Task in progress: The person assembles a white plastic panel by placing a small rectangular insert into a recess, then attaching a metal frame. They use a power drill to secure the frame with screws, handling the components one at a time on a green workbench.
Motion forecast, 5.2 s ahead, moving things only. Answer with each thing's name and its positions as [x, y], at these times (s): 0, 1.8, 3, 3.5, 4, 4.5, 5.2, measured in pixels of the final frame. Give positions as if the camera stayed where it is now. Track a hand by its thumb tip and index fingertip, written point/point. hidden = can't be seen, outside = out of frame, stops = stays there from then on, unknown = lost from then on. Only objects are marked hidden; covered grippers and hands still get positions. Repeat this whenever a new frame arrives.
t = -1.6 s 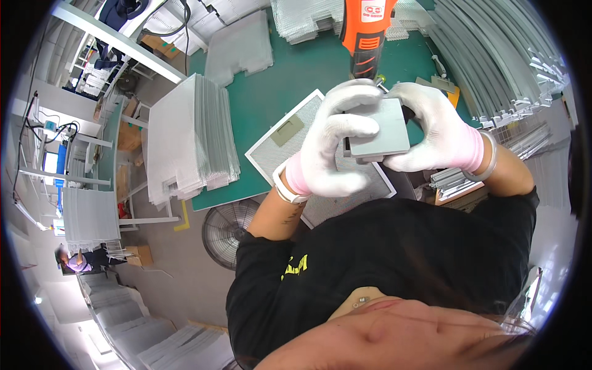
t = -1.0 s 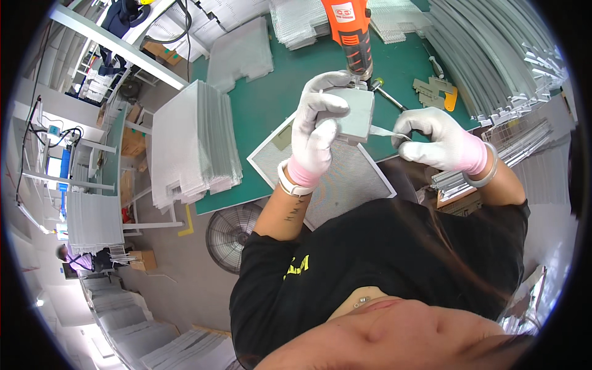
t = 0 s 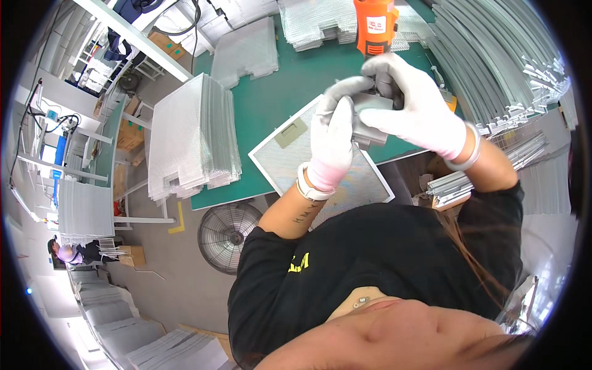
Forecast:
orange power drill with gray screw feeder: [375, 74] hidden hidden hidden [375, 15] [325, 35] [336, 39]
metal-framed mesh filter panel: [323, 168] [321, 161] [347, 177] [336, 169] [339, 173] [336, 163] [336, 163]
left hand: [357, 106]/[361, 79] [289, 129]/[280, 122] [343, 163]/[329, 153] [333, 132]/[319, 127] [339, 139]/[326, 131] [287, 97]/[286, 70] [297, 62]/[301, 47]

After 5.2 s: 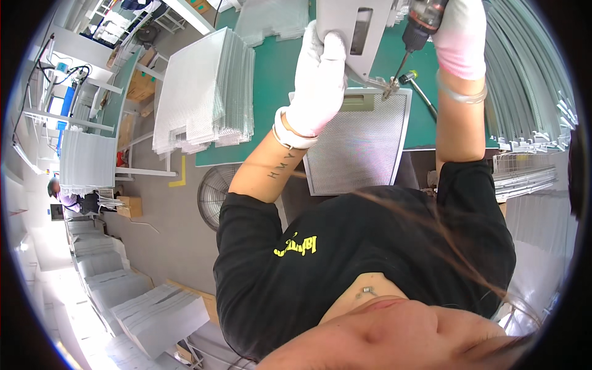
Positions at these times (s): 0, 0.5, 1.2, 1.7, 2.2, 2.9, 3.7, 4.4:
orange power drill with gray screw feeder: [381, 14] [379, 14] [376, 16] [388, 14] [379, 15] [375, 40] [371, 51] [373, 66]
metal-framed mesh filter panel: [353, 142] [353, 142] [353, 142] [353, 142] [353, 142] [373, 161] [372, 166] [376, 170]
left hand: [333, 29]/[339, 15] [335, 18]/outside [327, 28]/outside [333, 21]/[333, 2] [332, 32]/outside [369, 148]/[369, 125] [364, 152]/[367, 133] [372, 162]/[375, 135]

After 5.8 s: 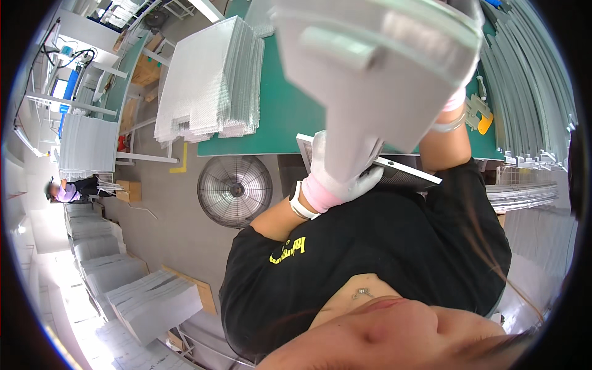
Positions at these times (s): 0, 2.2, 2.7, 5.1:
orange power drill with gray screw feeder: [388, 60] [374, 48] [373, 57] hidden
metal-framed mesh filter panel: [382, 174] [377, 164] [382, 170] [364, 116]
left hand: [376, 166]/[380, 141] [356, 158]/[366, 138] [375, 163]/[377, 138] [400, 57]/[382, 28]

